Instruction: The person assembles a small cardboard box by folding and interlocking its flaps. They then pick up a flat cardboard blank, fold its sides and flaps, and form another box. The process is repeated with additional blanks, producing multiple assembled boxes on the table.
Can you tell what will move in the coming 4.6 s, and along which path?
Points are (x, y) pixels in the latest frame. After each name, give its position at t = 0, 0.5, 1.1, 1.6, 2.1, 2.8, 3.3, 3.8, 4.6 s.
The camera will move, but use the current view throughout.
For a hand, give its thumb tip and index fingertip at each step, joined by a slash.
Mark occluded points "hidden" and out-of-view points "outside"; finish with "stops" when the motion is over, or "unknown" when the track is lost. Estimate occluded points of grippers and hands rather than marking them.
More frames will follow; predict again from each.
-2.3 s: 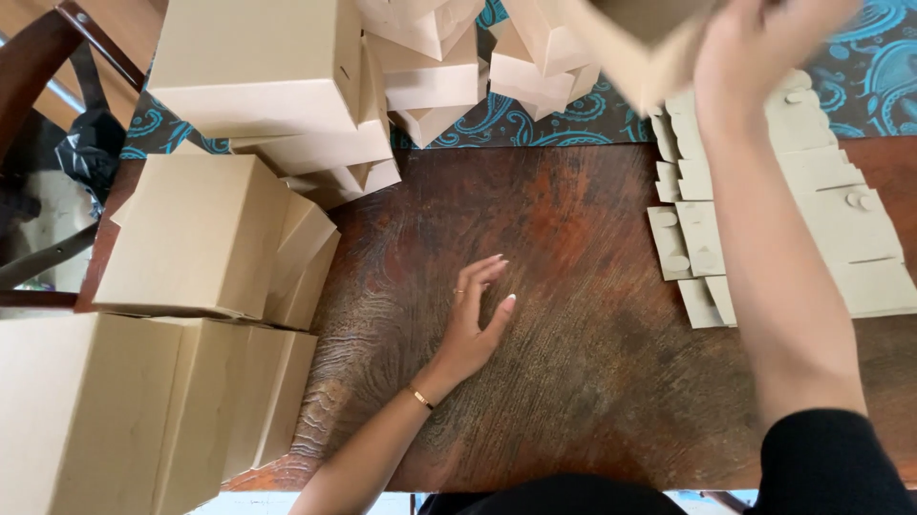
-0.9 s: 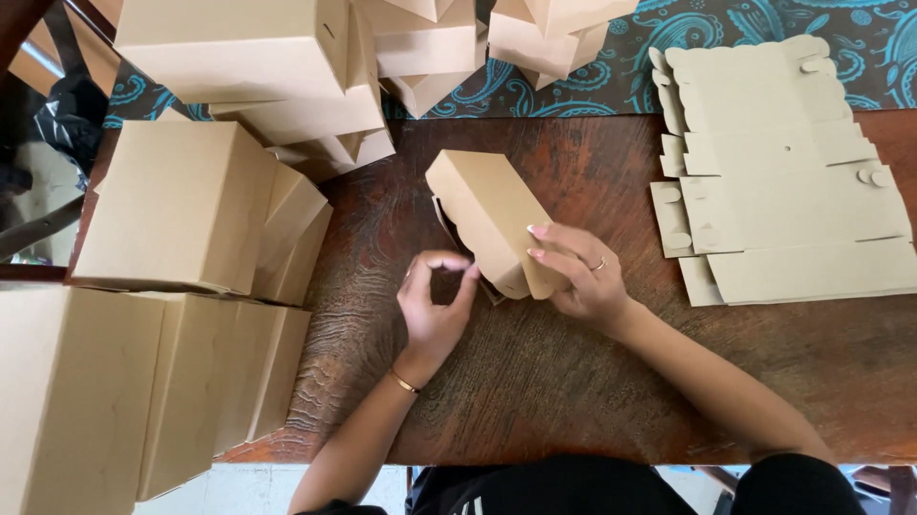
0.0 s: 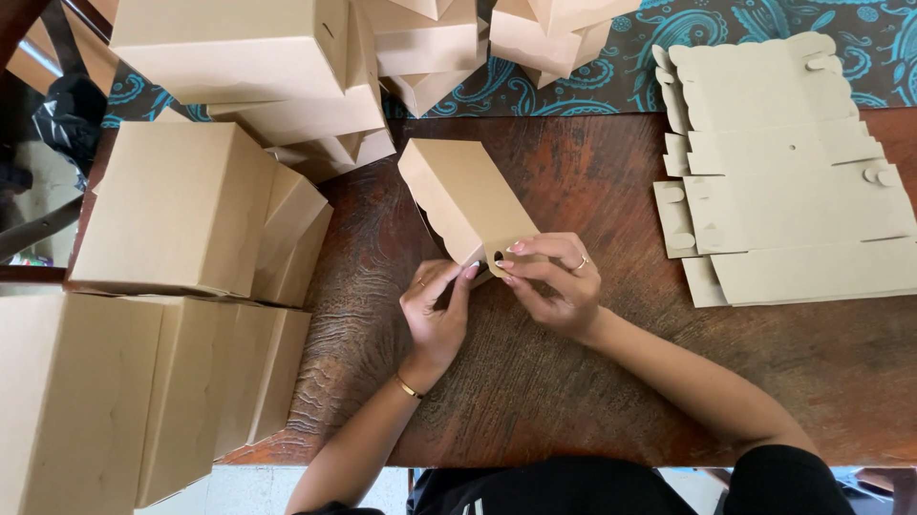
small brown cardboard box with scalloped lid: (466, 209) (467, 208) (466, 210) (466, 213) (467, 222) (546, 229) (564, 234) (549, 229) (520, 236)
left hand: (472, 268)/(473, 266) (477, 273)/(481, 268) (475, 277)/(477, 258) (488, 287)/(498, 275) (507, 311)/(494, 257) (470, 269)/(465, 228) (543, 370)/(461, 226) (514, 313)/(457, 219) (440, 252)/(441, 215)
right hand: (505, 274)/(505, 268) (499, 276)/(497, 271) (495, 278)/(512, 255) (488, 269)/(501, 226) (518, 253)/(529, 198) (607, 153)/(595, 166) (634, 147)/(630, 190) (622, 146)/(613, 156) (604, 195)/(586, 157)

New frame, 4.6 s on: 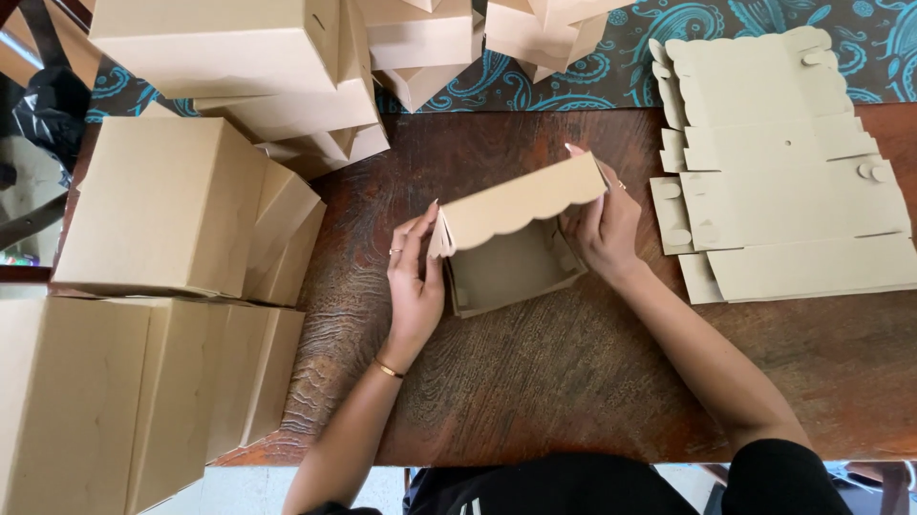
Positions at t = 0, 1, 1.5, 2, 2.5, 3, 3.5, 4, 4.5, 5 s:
small brown cardboard box with scalloped lid: (516, 233) (501, 239) (510, 227) (510, 230) (507, 229) (502, 236) (495, 238) (490, 241) stops
left hand: (435, 249)/(436, 212) (469, 317)/(444, 200) (522, 306)/(429, 200) (525, 307)/(436, 199) (516, 315)/(440, 203) (510, 268)/(426, 194) (509, 269)/(423, 197) (519, 283)/(429, 207) (516, 283)/(429, 212) (508, 287)/(423, 204)
right hand: (601, 192)/(583, 153) (567, 280)/(562, 217) (524, 286)/(536, 222) (529, 293)/(538, 226) (519, 291)/(527, 232) (524, 286)/(543, 212) (525, 284)/(534, 216) (518, 291)/(528, 221) (520, 293)/(527, 223) (508, 293)/(526, 220)

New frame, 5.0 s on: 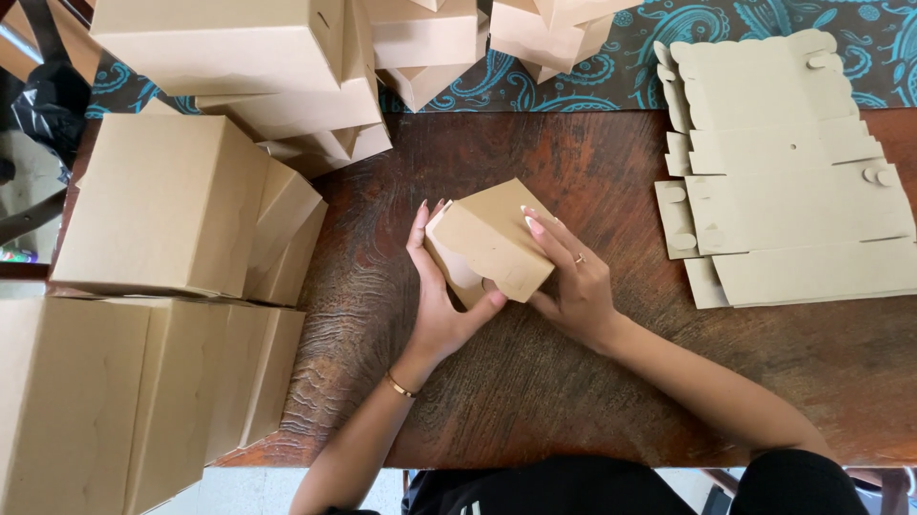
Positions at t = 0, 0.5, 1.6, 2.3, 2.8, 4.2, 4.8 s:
small brown cardboard box with scalloped lid: (491, 243) (496, 248) (518, 245) (544, 198) (535, 207) (534, 213) (529, 201)
left hand: (512, 292)/(427, 206) (520, 293)/(439, 229) (530, 310)/(426, 194) (637, 297)/(562, 196) (603, 286)/(555, 224) (563, 234)/(562, 228) (578, 232)/(571, 228)
right hand: (512, 298)/(531, 224) (511, 314)/(525, 244) (550, 256)/(566, 201) (652, 162)/(650, 99) (625, 211)/(606, 151) (612, 180)/(594, 154) (619, 182)/(610, 152)

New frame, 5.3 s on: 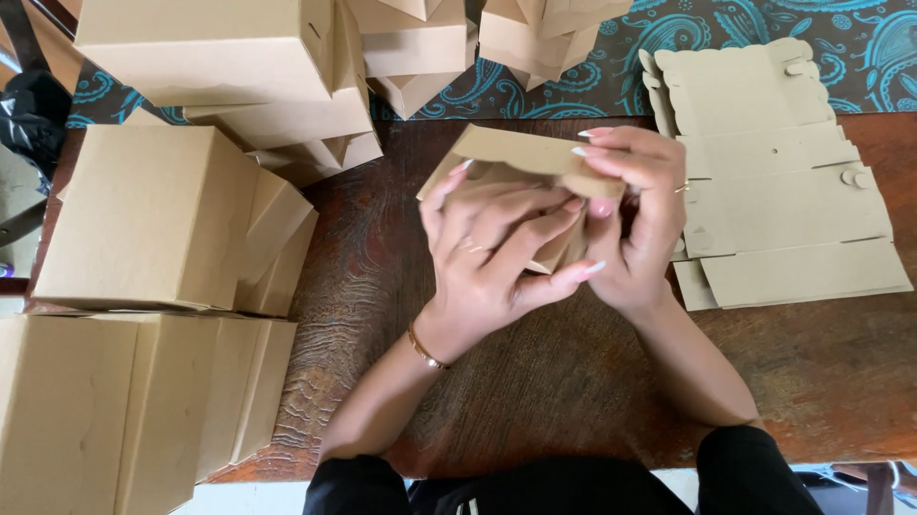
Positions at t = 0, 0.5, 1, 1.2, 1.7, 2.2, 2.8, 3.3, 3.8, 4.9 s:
small brown cardboard box with scalloped lid: (521, 193) (504, 168) (557, 216) (562, 231) (497, 151) (515, 155) (554, 177) hidden hidden hidden
flat die-cut cardboard box blank: (777, 175) (777, 175) (777, 175) (777, 175) (777, 175) (777, 175) (777, 175) (777, 175) (777, 175) (804, 181)
left hand: (595, 256)/(564, 217) (570, 267)/(414, 128) (542, 233)/(448, 103) (540, 234)/(517, 172) (384, 151)/(391, 131) (439, 181)/(404, 99) (452, 197)/(393, 79) (350, 274)/(253, 162) (319, 294)/(235, 179) (334, 297)/(261, 192)
right hand: (605, 194)/(591, 160) (581, 253)/(590, 163) (611, 242)/(634, 148) (631, 244)/(637, 152) (581, 223)/(610, 104) (773, 164)/(784, 23) (624, 214)/(667, 73) unknown

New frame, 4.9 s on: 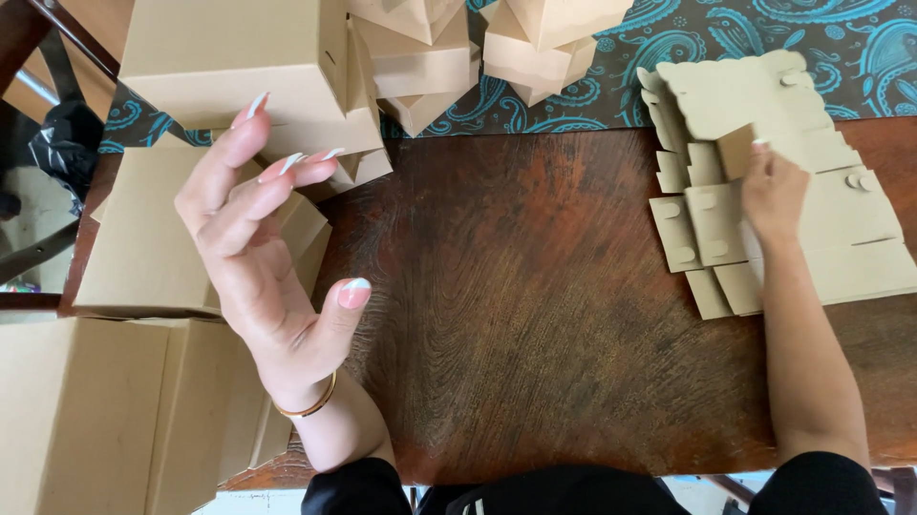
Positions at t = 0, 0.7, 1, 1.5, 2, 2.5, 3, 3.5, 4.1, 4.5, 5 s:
flat die-cut cardboard box blank: (795, 179) (802, 173) (783, 182) (854, 177) (678, 247) (527, 307) (547, 295) (551, 288) (544, 288) (540, 289) (543, 282)
left hand: (348, 277)/(286, 183) (395, 250)/(345, 158) (693, 247)/(701, 177) (707, 222)/(704, 170) (650, 167)/(649, 122) (489, 193)/(485, 173) (501, 215)/(442, 143) (554, 399)/(560, 324) (556, 391)/(560, 317) (552, 379)/(517, 284) (550, 370)/(517, 282)
right hand: (763, 144)/(762, 180) (795, 124)/(795, 168) (722, 154)/(715, 191) (877, 104)/(849, 154) unknown

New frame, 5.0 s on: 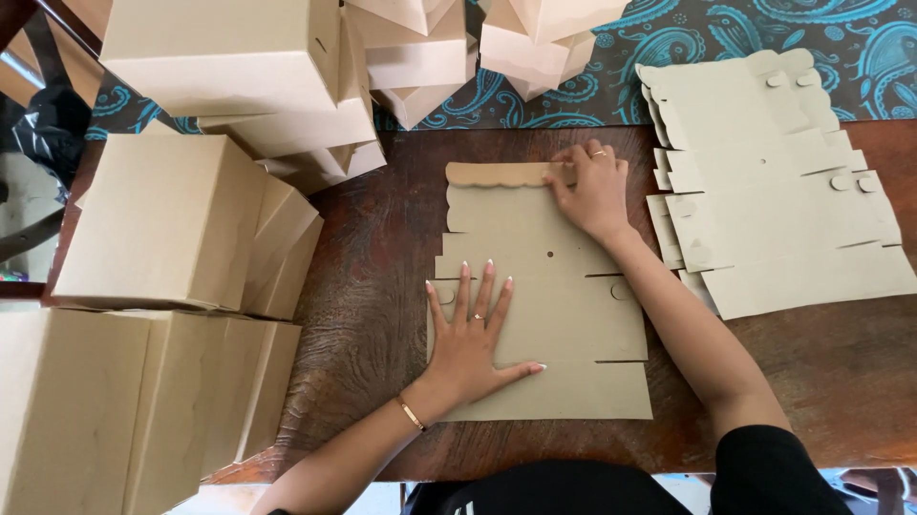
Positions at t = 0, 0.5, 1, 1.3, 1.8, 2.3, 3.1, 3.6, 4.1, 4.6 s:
flat die-cut cardboard box blank: (536, 286) (539, 285) (535, 290) (532, 286) (516, 269) (532, 266) (542, 241) (533, 239) (530, 243) (528, 243)
left hand: (542, 372)/(511, 283) (540, 371)/(512, 281) (532, 358)/(526, 302) (528, 405)/(536, 323) (505, 328)/(516, 314) (512, 334)/(524, 304) (518, 334)/(523, 307) (482, 294)/(464, 253) (479, 289)/(436, 230) (476, 288)/(447, 230)
right hand: (552, 175)/(560, 165) (560, 179)/(576, 156) (558, 271)/(545, 263) (543, 281)/(544, 262) (553, 350)/(539, 276) (566, 290)/(555, 235) (551, 357)/(528, 285) (590, 274)/(596, 247) (535, 290)/(530, 241) (540, 301)/(563, 205)

